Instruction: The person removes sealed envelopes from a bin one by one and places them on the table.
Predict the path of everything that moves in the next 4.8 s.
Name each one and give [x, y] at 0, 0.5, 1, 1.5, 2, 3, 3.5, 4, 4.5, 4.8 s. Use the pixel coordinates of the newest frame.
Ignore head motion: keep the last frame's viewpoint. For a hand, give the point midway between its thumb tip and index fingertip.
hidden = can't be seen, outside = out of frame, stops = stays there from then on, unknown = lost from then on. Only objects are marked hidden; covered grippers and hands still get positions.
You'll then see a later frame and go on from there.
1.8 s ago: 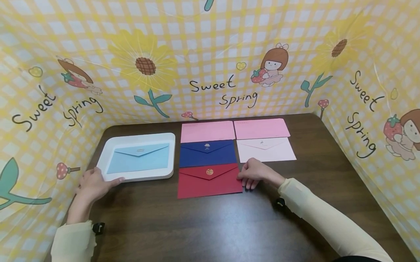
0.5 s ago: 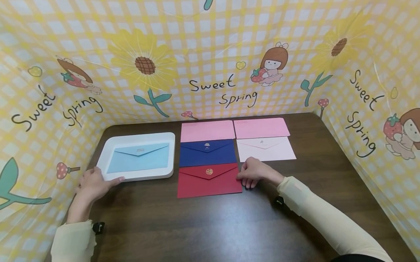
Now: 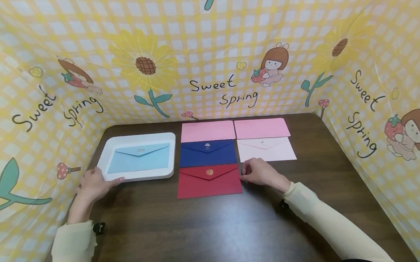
right hand: [235, 177] [227, 185] [226, 188] [226, 188] [227, 188] [227, 189] [227, 188] [225, 187] stops

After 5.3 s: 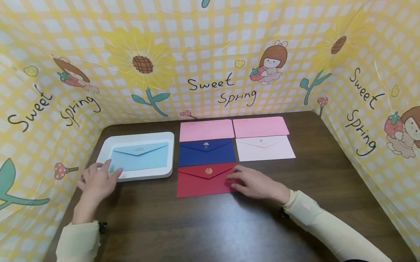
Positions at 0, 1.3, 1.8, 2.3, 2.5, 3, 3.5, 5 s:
right hand: [222, 183] [201, 177] [192, 173] [170, 163] [163, 162] [154, 159] [157, 162] [156, 166]

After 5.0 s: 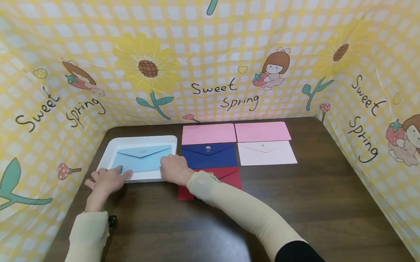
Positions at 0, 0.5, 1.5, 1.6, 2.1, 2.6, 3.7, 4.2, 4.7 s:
left hand: [119, 168] [120, 168] [119, 168] [119, 167] [114, 167] [112, 171] [107, 171] [109, 169] [113, 166]
right hand: [158, 168] [159, 166] [157, 156] [158, 153] [159, 153] [162, 151] [163, 154] [167, 154] [171, 155]

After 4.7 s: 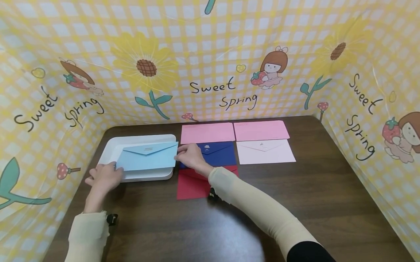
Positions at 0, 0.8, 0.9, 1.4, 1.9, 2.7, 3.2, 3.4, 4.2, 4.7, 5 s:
light blue envelope: [148, 156] [152, 156] [153, 156] [154, 156] [157, 155] [162, 156] [165, 155] [166, 155] [173, 156] [176, 156] [178, 156]
left hand: [112, 166] [115, 166] [116, 166] [118, 165] [122, 165] [126, 164] [131, 164] [131, 164] [138, 164] [141, 165] [142, 166]
right hand: [170, 154] [174, 155] [175, 155] [176, 155] [179, 154] [183, 154] [187, 155] [188, 155] [194, 156] [198, 156] [200, 156]

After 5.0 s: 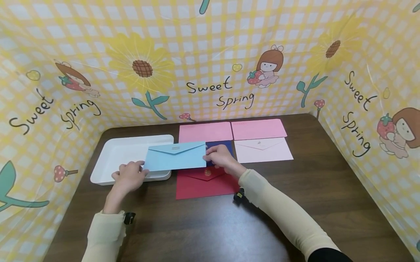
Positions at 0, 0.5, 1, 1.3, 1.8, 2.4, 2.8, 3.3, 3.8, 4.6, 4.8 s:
light blue envelope: [176, 156] [180, 157] [185, 157] [187, 158] [189, 158] [195, 159] [199, 159] [206, 162] [213, 162] [222, 167] [223, 168]
left hand: [140, 166] [136, 165] [111, 169] [103, 173] [102, 176] stops
right hand: [198, 155] [201, 156] [206, 157] [209, 158] [211, 159] [216, 159] [220, 160] [228, 162] [234, 162] [243, 167] [245, 168]

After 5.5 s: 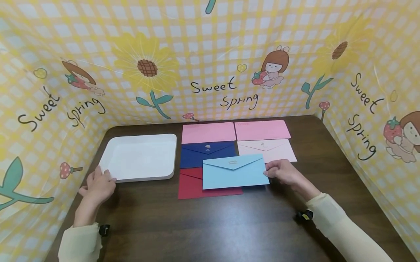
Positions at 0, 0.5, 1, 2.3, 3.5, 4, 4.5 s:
light blue envelope: [235, 172] [241, 173] [248, 174] [268, 177] [273, 178] stops
right hand: [256, 171] [262, 174] [269, 176] [288, 179] [294, 179] stops

